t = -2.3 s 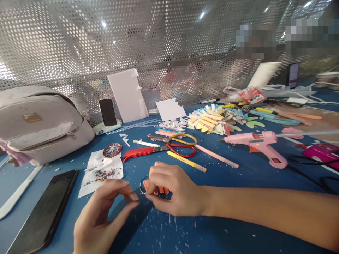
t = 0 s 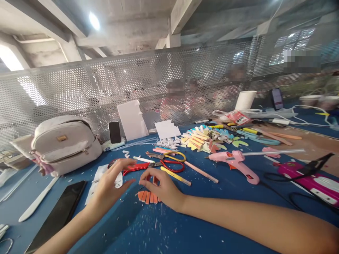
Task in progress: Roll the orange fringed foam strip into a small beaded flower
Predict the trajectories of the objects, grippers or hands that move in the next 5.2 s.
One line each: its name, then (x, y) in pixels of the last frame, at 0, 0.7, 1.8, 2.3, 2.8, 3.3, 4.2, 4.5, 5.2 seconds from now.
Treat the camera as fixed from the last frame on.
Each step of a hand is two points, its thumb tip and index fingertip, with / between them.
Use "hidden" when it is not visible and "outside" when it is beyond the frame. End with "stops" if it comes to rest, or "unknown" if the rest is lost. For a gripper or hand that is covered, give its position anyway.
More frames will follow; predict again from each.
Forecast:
left hand: (131, 176)/(134, 164) (123, 196)/(122, 202) (125, 206)/(124, 195) (125, 207)/(124, 197) (125, 208)/(126, 198) (125, 208)/(125, 198) (125, 209)/(126, 200) (124, 212)/(127, 202) (126, 212)/(131, 205)
right hand: (140, 181)/(140, 184) (138, 187)/(139, 190) (139, 206)/(139, 208) (138, 207)/(139, 209) (138, 207)/(139, 209) (139, 208)/(139, 210) (139, 209)/(140, 211) stops

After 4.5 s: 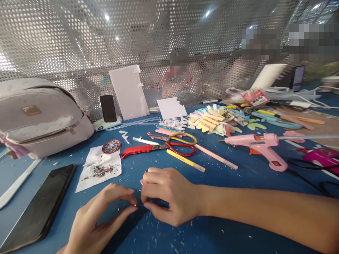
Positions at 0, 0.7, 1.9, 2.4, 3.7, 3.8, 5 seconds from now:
thin clear beading thread: (140, 205) hidden (141, 206) (142, 205) (118, 186) (118, 186) hidden
left hand: (127, 206)/(131, 197) (130, 208)/(138, 201) (131, 207)/(133, 196) (135, 207)/(135, 195) (108, 183)/(107, 175) (107, 181)/(106, 174) (118, 175)/(118, 181)
right hand: (147, 203)/(148, 205) (148, 205)/(148, 205) (147, 204)/(149, 205) (145, 204)/(147, 204) (145, 170)/(146, 174) (144, 169)/(146, 173) (150, 160)/(150, 163)

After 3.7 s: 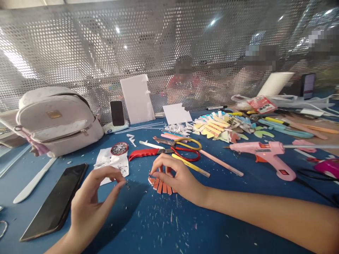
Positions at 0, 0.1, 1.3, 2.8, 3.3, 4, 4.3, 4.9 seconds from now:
thin clear beading thread: (128, 186) (128, 186) hidden (140, 186) stops
left hand: (119, 183)/(118, 174) (118, 181)/(117, 173) (127, 176)/(127, 182) (132, 184)/(128, 176) (131, 182)/(126, 173) stops
right hand: (152, 172)/(153, 176) (151, 171)/(153, 175) (157, 163)/(157, 165) (155, 181)/(158, 184) (156, 178)/(159, 183) (156, 179)/(158, 183) stops

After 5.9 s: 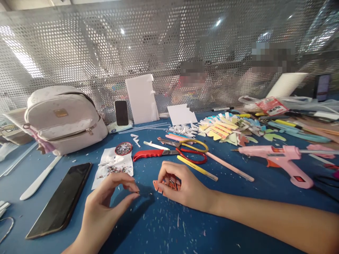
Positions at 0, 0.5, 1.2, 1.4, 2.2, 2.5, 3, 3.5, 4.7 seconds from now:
left hand: (133, 191)/(133, 183) (135, 190)/(133, 183) (132, 187)/(130, 180) (133, 187)/(129, 181) (133, 186)/(128, 177) (133, 188)/(129, 179) (134, 187)/(130, 178) (134, 188)/(131, 178) (139, 192)/(136, 187)
right hand: (160, 186)/(162, 188) (160, 188)/(162, 189) (161, 189)/(164, 191) (161, 190)/(164, 191) (161, 190)/(164, 192) (162, 189)/(164, 191) (163, 187)/(165, 191) (163, 186)/(166, 190) (142, 202)/(143, 193)

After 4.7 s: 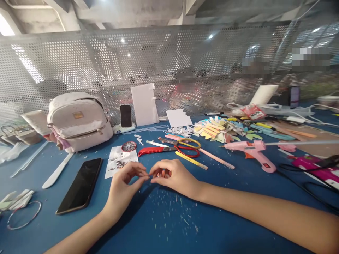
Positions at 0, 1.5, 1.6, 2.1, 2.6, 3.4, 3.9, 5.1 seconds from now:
thin clear beading thread: (150, 176) (152, 176) (152, 176) (152, 176) (152, 177) hidden hidden (155, 165)
left hand: (147, 176)/(145, 171) (149, 176)/(145, 169) (148, 176)/(145, 169) (147, 177)/(145, 170) (147, 178)/(145, 172) (150, 173)/(149, 178) (145, 170)/(144, 175) (150, 168)/(149, 168)
right hand: (150, 182)/(150, 176) (156, 174)/(158, 175) (156, 174)/(158, 174) (156, 174)/(158, 174) (155, 175)/(157, 175) (155, 169)/(156, 170) (161, 154)/(159, 155) (163, 154)/(163, 156)

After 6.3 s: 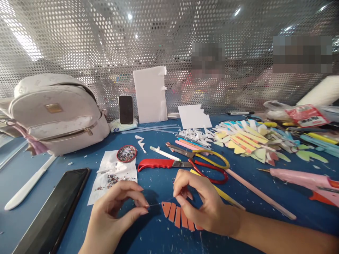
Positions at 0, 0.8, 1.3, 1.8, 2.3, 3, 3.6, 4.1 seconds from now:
left hand: (145, 205)/(140, 191) (145, 205)/(140, 190) (145, 205)/(140, 190) (143, 203)/(140, 189) (143, 203)/(141, 190) (144, 204)/(142, 192) (145, 204)/(145, 194) (150, 204)/(154, 203)
right hand: (181, 196)/(180, 199) (181, 195)/(179, 198) (180, 196)/(179, 199) (180, 195)/(179, 198) (180, 196)/(178, 199) (180, 197)/(178, 200) (177, 196)/(175, 200) (169, 206)/(167, 207)

